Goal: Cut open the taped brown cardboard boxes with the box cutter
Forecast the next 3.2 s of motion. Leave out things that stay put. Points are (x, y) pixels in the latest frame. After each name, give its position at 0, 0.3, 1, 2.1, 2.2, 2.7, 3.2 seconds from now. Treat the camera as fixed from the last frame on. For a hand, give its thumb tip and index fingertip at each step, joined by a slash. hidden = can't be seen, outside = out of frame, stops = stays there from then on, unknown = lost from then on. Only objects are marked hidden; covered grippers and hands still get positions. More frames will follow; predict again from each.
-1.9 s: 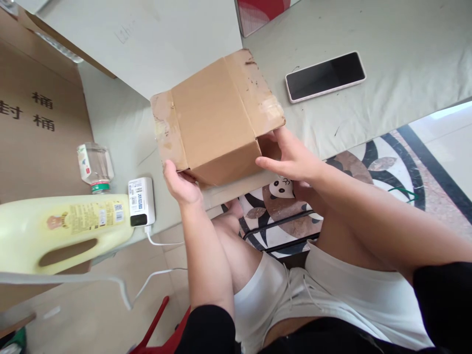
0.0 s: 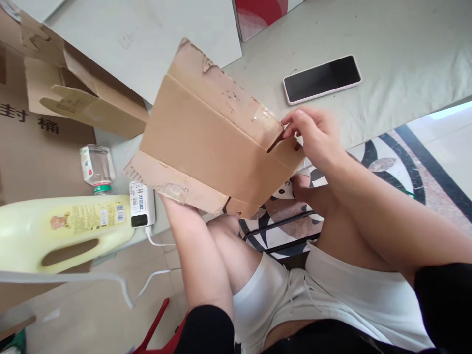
brown cardboard box with torn flaps: (214, 138) (227, 156) (239, 154) (208, 120) (211, 119) (200, 116) (191, 120)
right hand: (291, 109)/(289, 132) (281, 118)/(278, 129) (286, 111)/(287, 101) (271, 122)/(276, 121) (272, 122)/(277, 120) (272, 122)/(277, 121) (265, 125)/(273, 123)

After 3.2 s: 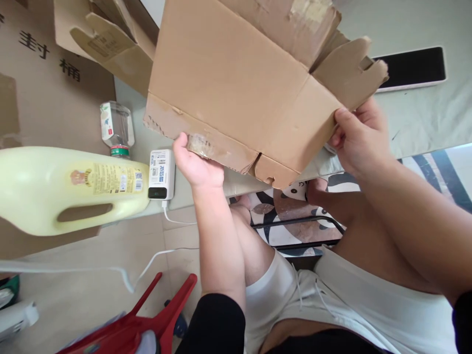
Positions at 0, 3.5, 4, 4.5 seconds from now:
taped brown cardboard box: (112, 41) (163, 78) (254, 122) (258, 136)
left hand: (182, 133)/(196, 119) (150, 150)/(155, 149) (153, 133)/(176, 120) (199, 114)/(208, 136)
right hand: (333, 107)/(338, 107) (184, 83)/(175, 87) (333, 138)/(331, 128) unknown

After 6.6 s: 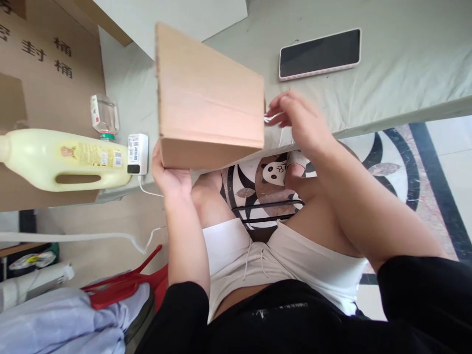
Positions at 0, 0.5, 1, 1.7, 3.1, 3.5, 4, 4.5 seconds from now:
taped brown cardboard box: (209, 100) (182, 95) (197, 142) (201, 139) (215, 129) (216, 130) stops
white box cutter: (271, 119) (271, 119) (271, 119) (257, 115) (305, 122) (297, 160) (293, 175) (298, 177)
left hand: (161, 148)/(166, 138) (171, 159)/(198, 147) (190, 178)/(175, 165) (187, 166)/(196, 142) (210, 156)/(215, 130) (212, 157)/(215, 132) (214, 160)/(217, 134) (214, 161)/(217, 135)
right hand: (279, 97)/(269, 111) (233, 175)/(213, 151) (233, 171)/(224, 158) (271, 126)/(269, 121) (305, 110)/(293, 120) (262, 149)/(261, 156) (259, 161)/(264, 167) (268, 161)/(272, 168)

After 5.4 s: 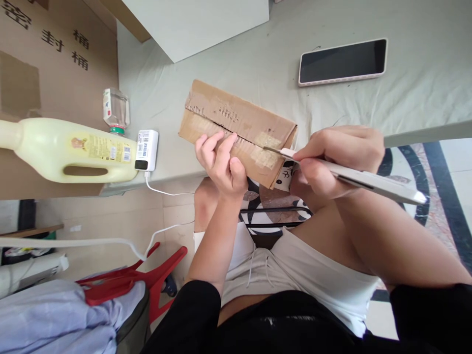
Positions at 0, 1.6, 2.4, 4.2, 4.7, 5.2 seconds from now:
taped brown cardboard box: (237, 133) (241, 132) (240, 131) (211, 154) (216, 135) (221, 119)
white box cutter: (347, 175) (343, 176) (378, 137) (300, 117) stops
right hand: (308, 164)/(307, 170) (304, 161)/(304, 170) (283, 147)/(277, 135) (272, 165)/(252, 160) (263, 173)/(251, 113) (274, 139)/(280, 93)

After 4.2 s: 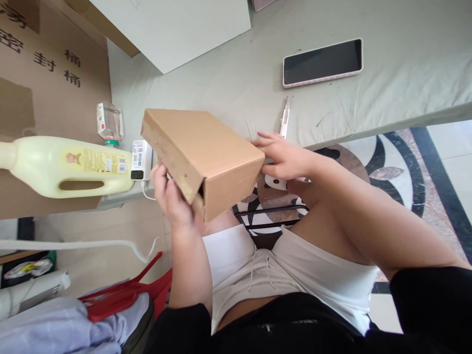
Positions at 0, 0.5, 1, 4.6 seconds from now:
taped brown cardboard box: (203, 159) (204, 141) (210, 125) (234, 174)
right hand: (263, 166)/(245, 162) (252, 174)/(237, 117) (262, 141)/(263, 96) (256, 143)/(251, 121)

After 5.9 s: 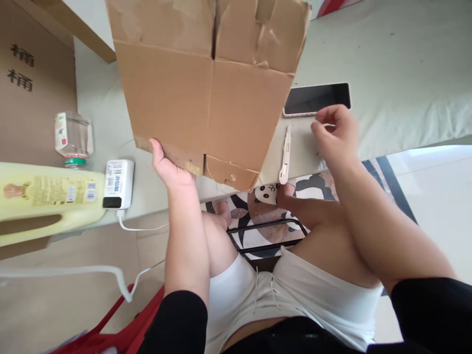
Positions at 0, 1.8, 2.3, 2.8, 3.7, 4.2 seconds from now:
taped brown cardboard box: (210, 88) hidden hidden outside outside hidden
left hand: (149, 138)/(160, 126) (150, 133)/(167, 133) (164, 128)/(180, 131) (162, 127)/(179, 129) (116, 167)/(122, 168) (120, 159)/(132, 160)

